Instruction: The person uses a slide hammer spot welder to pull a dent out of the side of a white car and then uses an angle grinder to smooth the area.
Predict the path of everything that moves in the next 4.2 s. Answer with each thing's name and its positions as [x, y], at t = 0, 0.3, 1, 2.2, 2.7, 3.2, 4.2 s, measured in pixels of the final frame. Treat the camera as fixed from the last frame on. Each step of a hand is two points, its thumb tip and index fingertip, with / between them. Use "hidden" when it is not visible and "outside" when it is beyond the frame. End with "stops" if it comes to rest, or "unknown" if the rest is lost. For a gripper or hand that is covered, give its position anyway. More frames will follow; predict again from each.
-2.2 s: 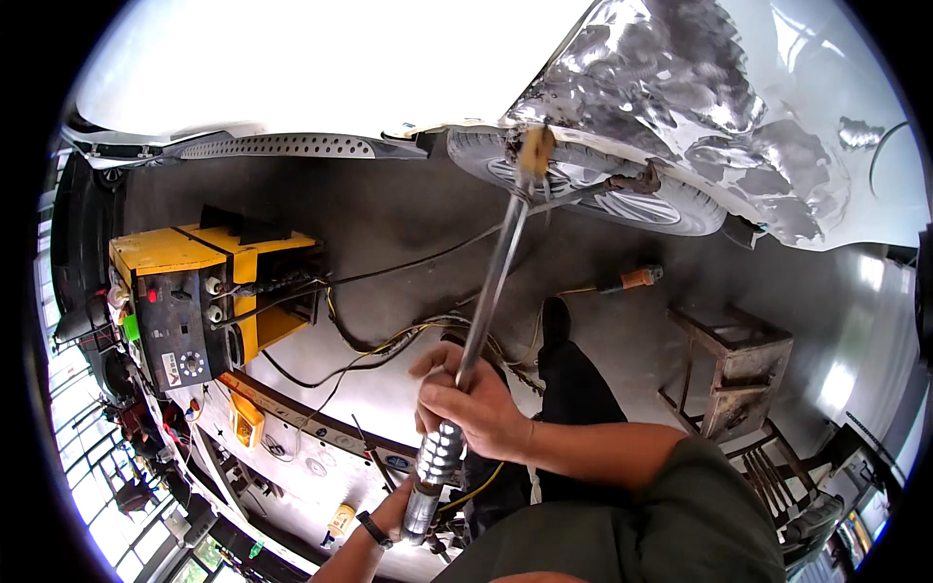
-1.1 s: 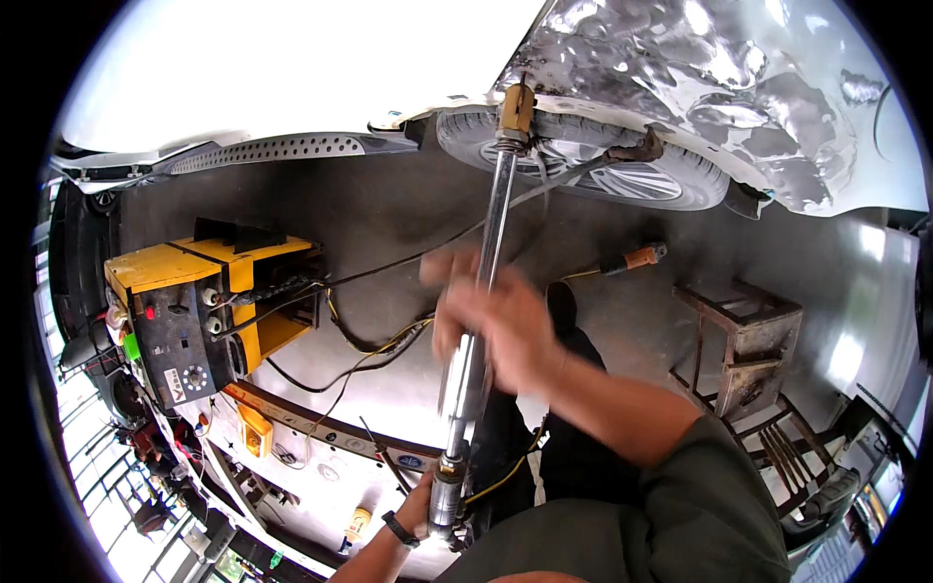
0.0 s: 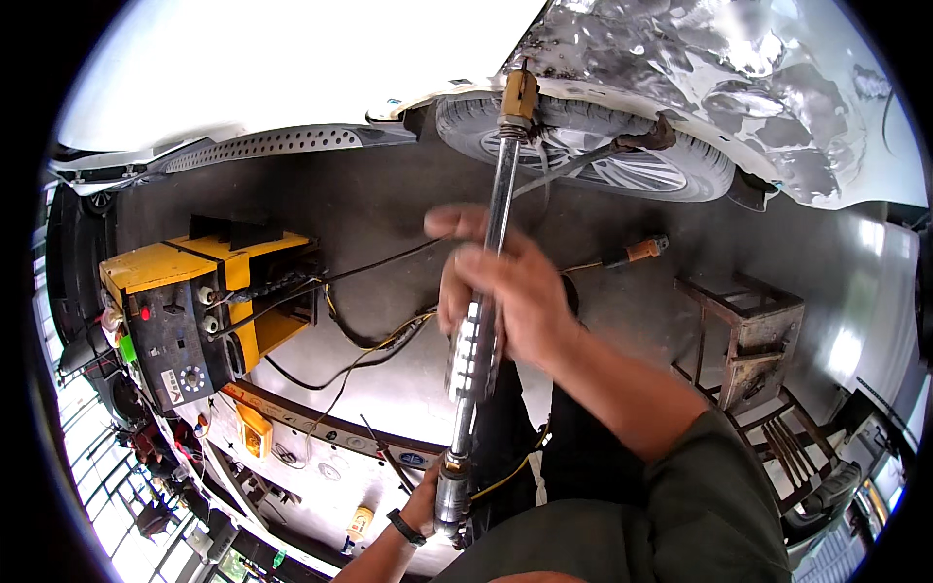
steel slide hammer with brass tip: [484, 291] [490, 330] [478, 287] [472, 287] [470, 297] [463, 285] [463, 285]
left hand: [443, 469]/[462, 462] [435, 473]/[457, 474] [429, 454]/[455, 467] [417, 453]/[443, 470] [421, 449]/[442, 463] [415, 444]/[438, 464] [415, 439]/[438, 455]
right hand: [464, 253]/[434, 231] [434, 397]/[423, 388] [447, 263]/[418, 249] [457, 265]/[430, 241] [416, 352]/[404, 344] [440, 249]/[414, 241] [420, 297]/[407, 272]

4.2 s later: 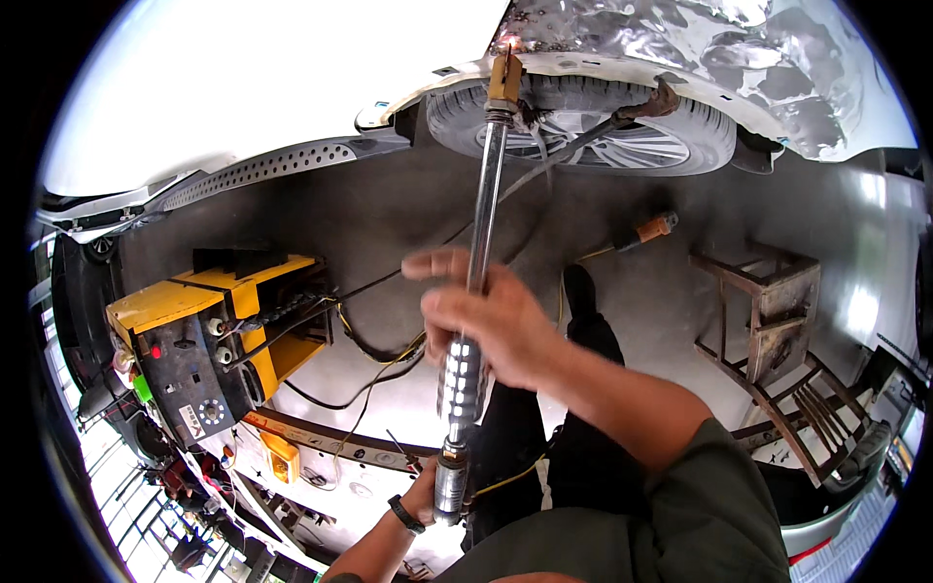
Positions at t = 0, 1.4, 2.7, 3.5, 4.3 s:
steel slide hammer with brass tip: [475, 284] [481, 278] [501, 288] [504, 333] [507, 305]
left hand: [444, 450]/[469, 463] [448, 451]/[475, 466] [483, 460]/[500, 469] [479, 520]/[503, 515] [487, 512]/[509, 504]
right hand: [431, 300]/[415, 277] [444, 263]/[422, 238] [478, 333]/[471, 363] [470, 421]/[440, 419] [493, 308]/[437, 311]

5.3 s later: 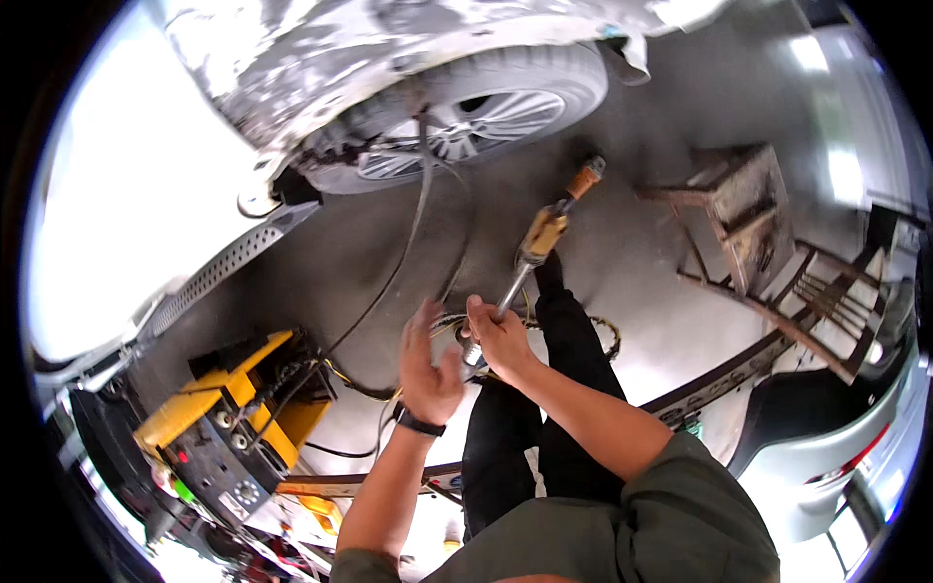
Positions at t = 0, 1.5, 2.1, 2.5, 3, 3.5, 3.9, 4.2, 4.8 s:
steel slide hammer with brass tip: [507, 300] [560, 211] [604, 239] [610, 269] [589, 236] stops
orange angle grinder: [582, 182] [576, 181] [612, 248] [618, 267] [662, 291] [674, 260] stops
left hand: [449, 345]/[432, 309] [571, 195]/[569, 202] [616, 257]/[610, 219] [610, 282]/[617, 244] [609, 231]/[606, 238] stops
right hand: [474, 299]/[470, 331] [560, 183]/[580, 193] [611, 236]/[601, 240] [619, 257]/[608, 263] [659, 292]/[651, 290] [664, 264]/[656, 263] [665, 261]/[659, 259] stops

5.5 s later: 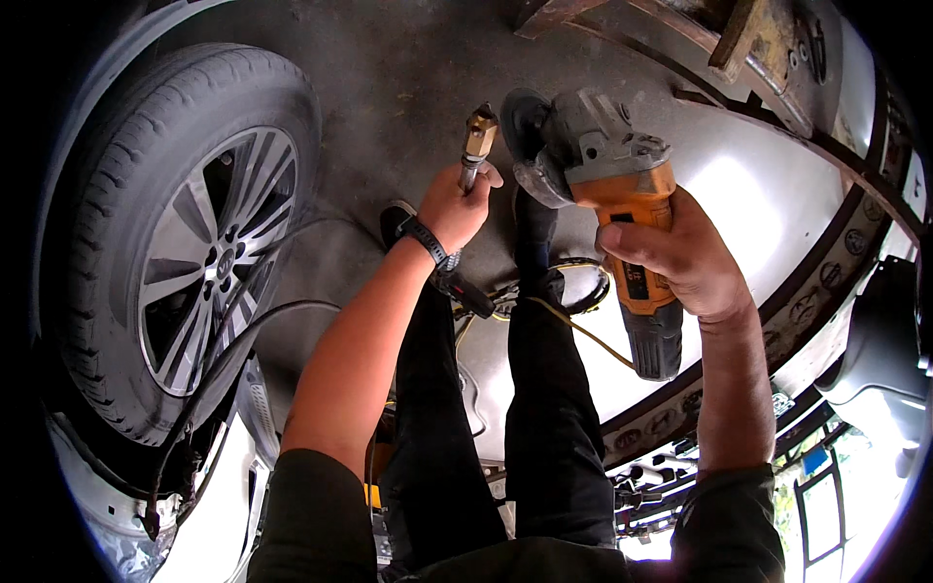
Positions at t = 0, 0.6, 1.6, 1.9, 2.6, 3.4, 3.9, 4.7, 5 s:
steel slide hammer with brass tip: [459, 211] [449, 213] [449, 213] [446, 212] [454, 205] [460, 202] [458, 200] [439, 224] [435, 226]
orange angle grinder: [624, 216] [615, 201] [612, 197] [613, 201] [593, 235] [589, 207] [568, 206] [591, 193] [564, 173]
left hand: [481, 178]/[489, 185] [473, 178]/[482, 185] [471, 175]/[477, 183] [471, 181]/[474, 184] [466, 177]/[464, 176] [473, 178]/[471, 170] [470, 178]/[466, 168] [459, 213]/[468, 213] [455, 219]/[462, 221]
right hand: [600, 236]/[597, 204] [590, 224]/[589, 197] [583, 221]/[580, 190] [591, 224]/[592, 200] [565, 274]/[589, 215] [564, 232]/[602, 188] [548, 232]/[587, 183] [589, 211]/[567, 183] [563, 191]/[546, 179]

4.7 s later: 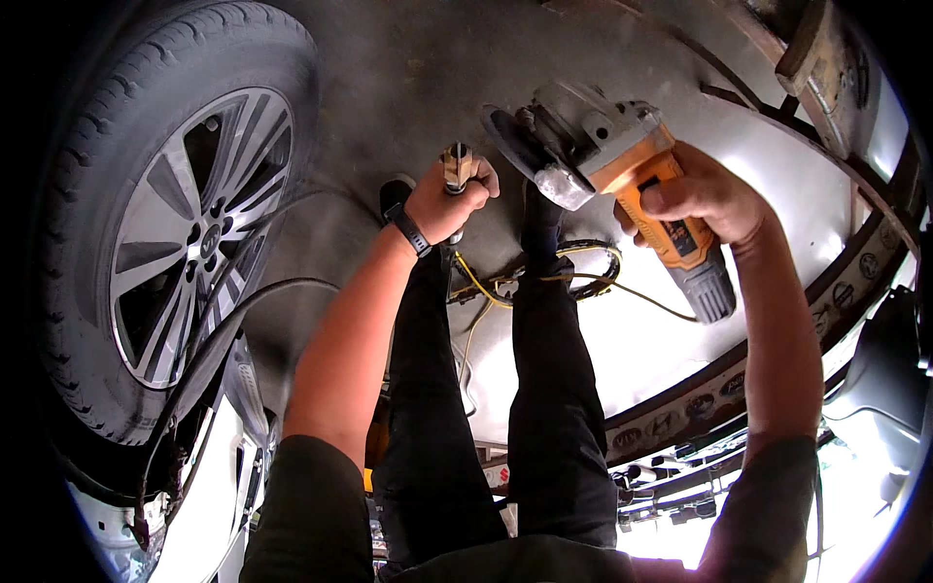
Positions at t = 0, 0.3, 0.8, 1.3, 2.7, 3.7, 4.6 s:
steel slide hammer with brass tip: [455, 204] [451, 206] [455, 208] [456, 205] [456, 217] [412, 210] [488, 247]
orange angle grinder: [641, 189] [613, 163] [610, 140] [613, 131] [561, 154] [500, 93] [493, 102]
left hand: [479, 193]/[489, 194] [473, 199]/[481, 203] [480, 204]/[489, 204] [482, 201]/[490, 200] [496, 210]/[504, 185] [418, 173]/[431, 173] [510, 218]/[508, 190]
right hand: [645, 212]/[610, 174] [617, 184]/[587, 166] [609, 155]/[582, 147] [610, 150]/[590, 141] [558, 134]/[545, 136] [475, 99]/[509, 82] [442, 268]/[447, 251]

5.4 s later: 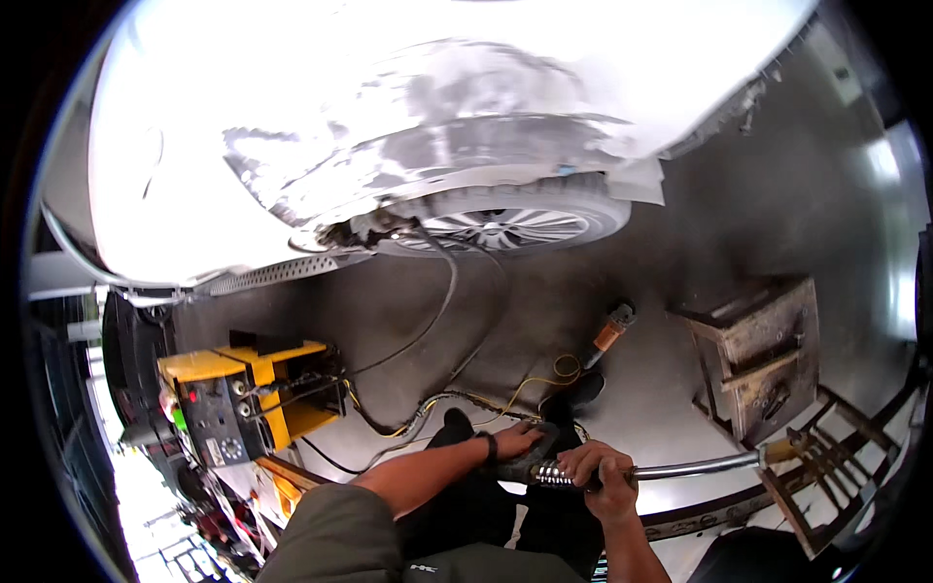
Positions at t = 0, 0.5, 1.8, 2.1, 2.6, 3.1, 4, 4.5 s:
steel slide hammer with brass tip: [641, 472] [498, 442] [375, 354] [369, 356] [320, 381] [300, 392] [284, 420] [304, 414]
left hand: [535, 440]/[531, 427] [408, 490]/[393, 464] [372, 490]/[397, 485] [369, 505]/[388, 488] [338, 550]/[355, 552] [309, 578]/[318, 582] outside outside/[311, 581]
right hand: [615, 456]/[579, 480] [393, 453]/[395, 442] [288, 393]/[303, 398] [285, 399]/[299, 400] [254, 402]/[258, 408] [228, 410]/[226, 414] [200, 415]/[196, 423] [211, 416]/[211, 426]

